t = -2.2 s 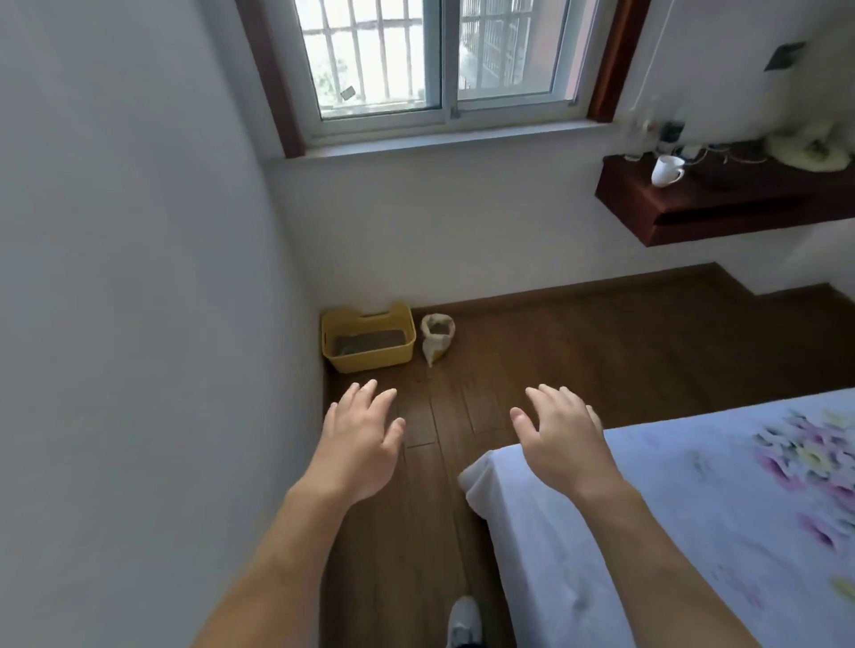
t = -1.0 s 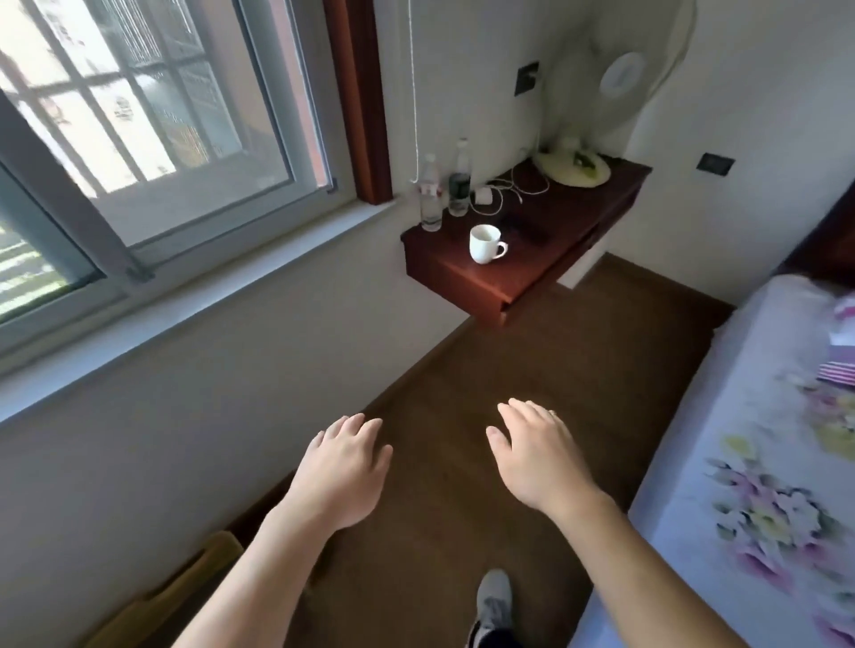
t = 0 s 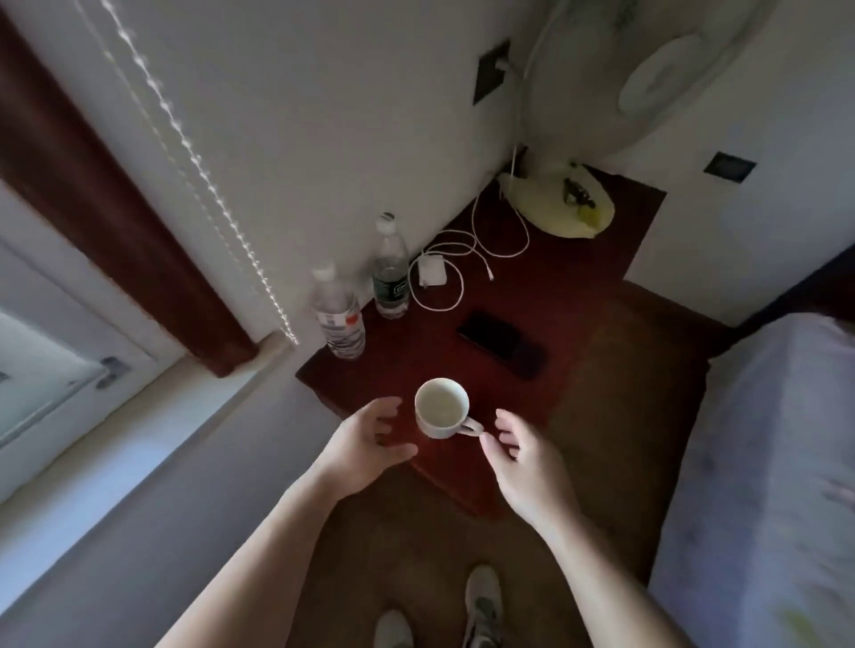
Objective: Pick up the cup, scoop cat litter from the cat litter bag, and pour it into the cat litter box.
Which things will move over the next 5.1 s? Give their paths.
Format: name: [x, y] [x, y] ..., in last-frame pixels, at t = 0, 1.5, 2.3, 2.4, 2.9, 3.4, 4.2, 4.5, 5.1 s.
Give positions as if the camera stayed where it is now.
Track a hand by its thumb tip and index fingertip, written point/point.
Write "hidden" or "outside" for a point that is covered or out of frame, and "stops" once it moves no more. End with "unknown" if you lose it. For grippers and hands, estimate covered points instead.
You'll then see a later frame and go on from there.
white ceramic mug: [442, 408] outside hidden outside outside outside outside stops
left hand: [416, 456]/[401, 402] outside/[322, 628] unknown
right hand: [482, 438]/[492, 412] outside unknown

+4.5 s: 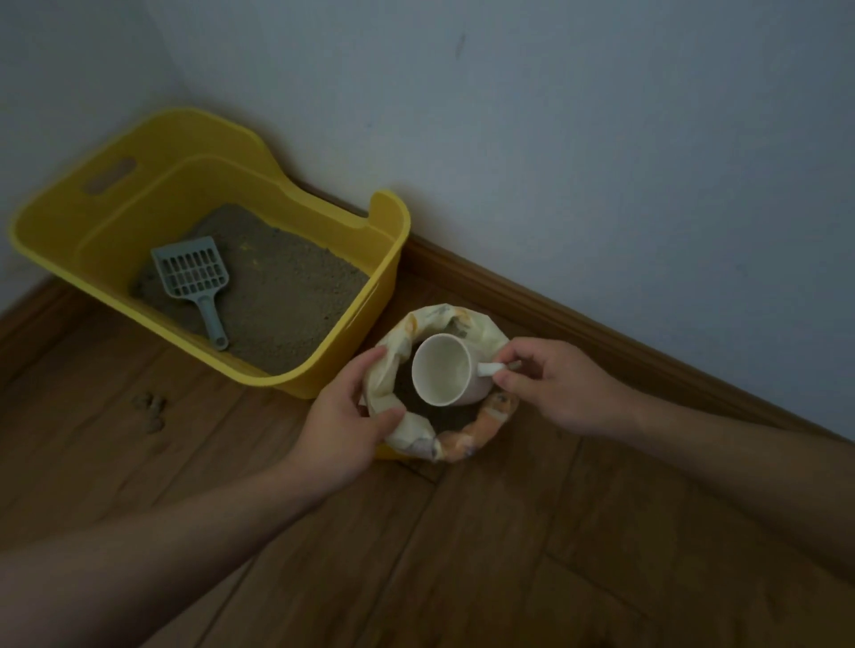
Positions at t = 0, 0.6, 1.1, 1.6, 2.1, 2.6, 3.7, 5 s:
white ceramic mug: [450, 370] [446, 374] [437, 360] [432, 356] [418, 365] [420, 377] [428, 392] [448, 377]
left hand: [402, 405]/[385, 341] [398, 403]/[381, 340] [395, 403]/[380, 339] [396, 397]/[373, 338] [387, 400]/[385, 381] [396, 398]/[396, 369] [398, 403]/[396, 370] [380, 451]/[373, 363]
right hand: [493, 372]/[487, 374] [453, 397]/[458, 395] [434, 396]/[439, 386] [435, 405]/[437, 403] [437, 401]/[441, 415] [434, 413]/[441, 423] [461, 370]/[451, 385] [501, 354]/[496, 368]

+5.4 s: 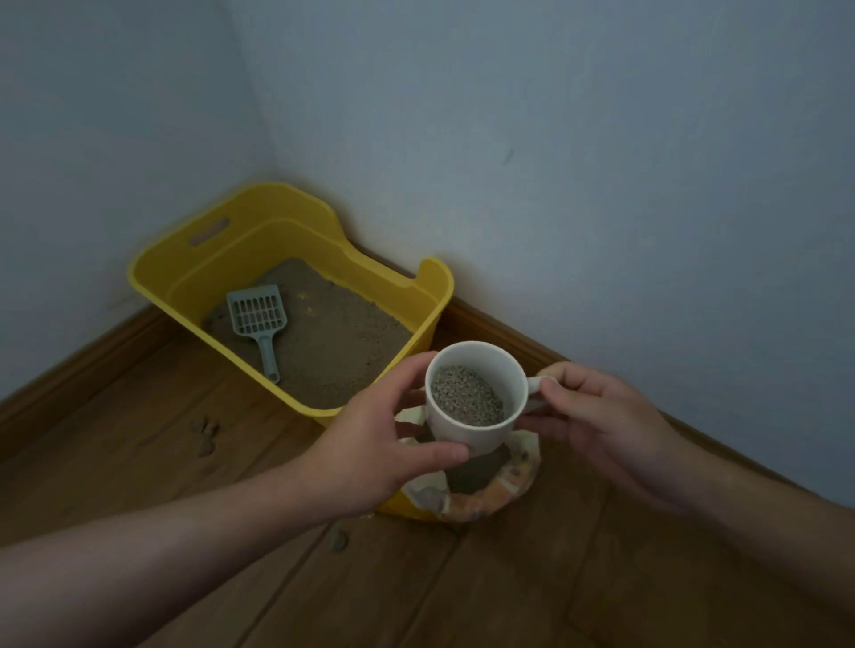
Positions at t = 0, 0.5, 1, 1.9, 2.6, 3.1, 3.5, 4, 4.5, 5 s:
white ceramic mug: [476, 394] [357, 323] [288, 294] [310, 311] [311, 304] [312, 303] [312, 295] [306, 285] [301, 301] [281, 295]
left hand: [466, 449]/[460, 353] [346, 389]/[335, 290] [283, 344]/[267, 266] [289, 311]/[287, 294] [308, 351]/[288, 280] [308, 303]/[303, 282] [310, 311]/[304, 267] [293, 300]/[272, 283] [301, 359]/[273, 284] [287, 363]/[253, 278]
right hand: [544, 384]/[523, 400] [437, 318]/[408, 308] [361, 293]/[338, 253] [357, 319]/[352, 282] [356, 301]/[349, 289] [360, 283]/[354, 305] [364, 286]/[354, 290] [357, 297]/[349, 255] [367, 308]/[353, 284] [358, 290]/[340, 278]

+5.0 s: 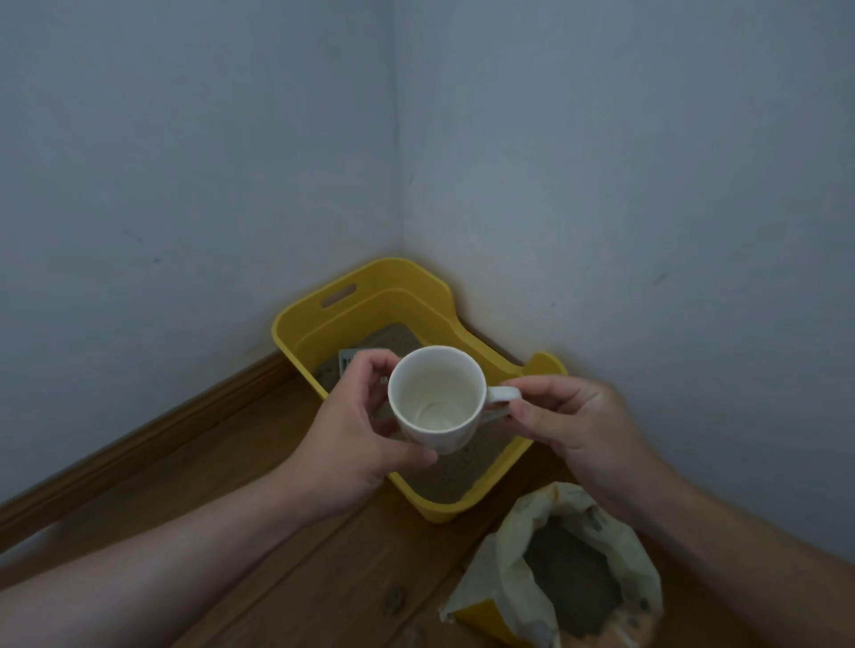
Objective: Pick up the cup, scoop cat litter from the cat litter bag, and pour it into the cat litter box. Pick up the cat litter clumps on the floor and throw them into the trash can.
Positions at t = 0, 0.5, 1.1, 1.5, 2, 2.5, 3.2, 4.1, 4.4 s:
white ceramic mug: [437, 397] [435, 110] hidden hidden hidden hidden hidden hidden hidden
left hand: [430, 463]/[412, 374] [419, 294]/[384, 66] unknown
right hand: [516, 408]/[495, 390] [654, 47]/[575, 153] unknown

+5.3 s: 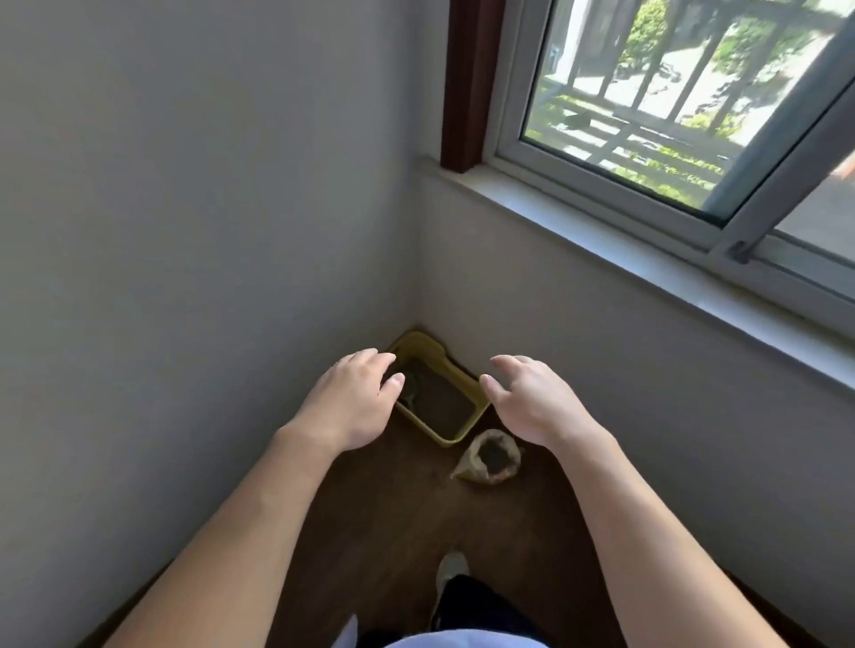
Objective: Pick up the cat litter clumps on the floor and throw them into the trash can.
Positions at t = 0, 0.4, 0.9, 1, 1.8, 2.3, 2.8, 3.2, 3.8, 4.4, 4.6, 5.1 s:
dark round litter clump: hidden hidden hidden hidden hidden hidden [433, 476] [433, 476] [421, 457] hidden hidden hidden
left hand: [398, 371]/[393, 351] [368, 318]/[368, 305] [362, 337]/[371, 327] [362, 348]/[370, 339] [386, 434]/[393, 425] [389, 452]/[398, 436] [412, 473]/[425, 462] [431, 479]/[441, 472] [422, 460]/[425, 458] [380, 432]/[384, 430] [381, 438]/[387, 431] [387, 439]/[390, 433]
right hand: [484, 371]/[492, 358] [446, 327]/[461, 316] [403, 372]/[431, 369] [399, 383]/[425, 381] [401, 452]/[412, 449] [407, 473]/[422, 462] [429, 491]/[444, 481] [435, 487]/[446, 480] [425, 473]/[430, 469] [393, 444]/[394, 437] [386, 445]/[394, 436] [385, 445]/[392, 440]

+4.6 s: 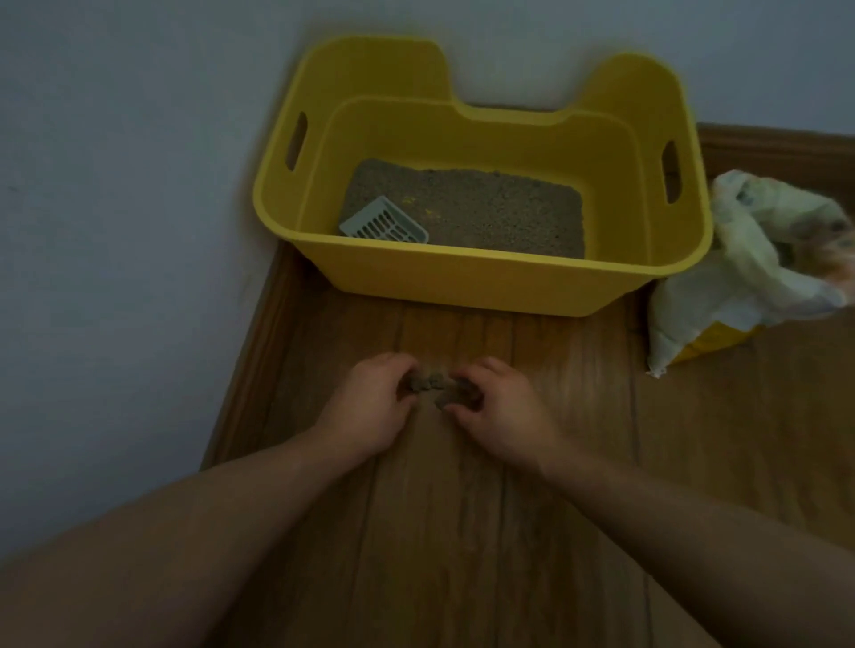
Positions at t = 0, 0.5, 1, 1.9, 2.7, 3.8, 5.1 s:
knobbly cluster of litter clumps: [425, 382] [427, 382] [434, 379] [473, 360] hidden hidden hidden
small grey litter clump: [446, 399] [450, 396] [474, 396] [542, 365] hidden hidden hidden
left hand: [419, 394]/[425, 365] [433, 386]/[428, 368] [446, 383]/[453, 356] [492, 365]/[492, 342] unknown
right hand: [447, 403]/[448, 366] [440, 406]/[444, 380] [462, 400]/[466, 380] [523, 372]/[526, 354] unknown

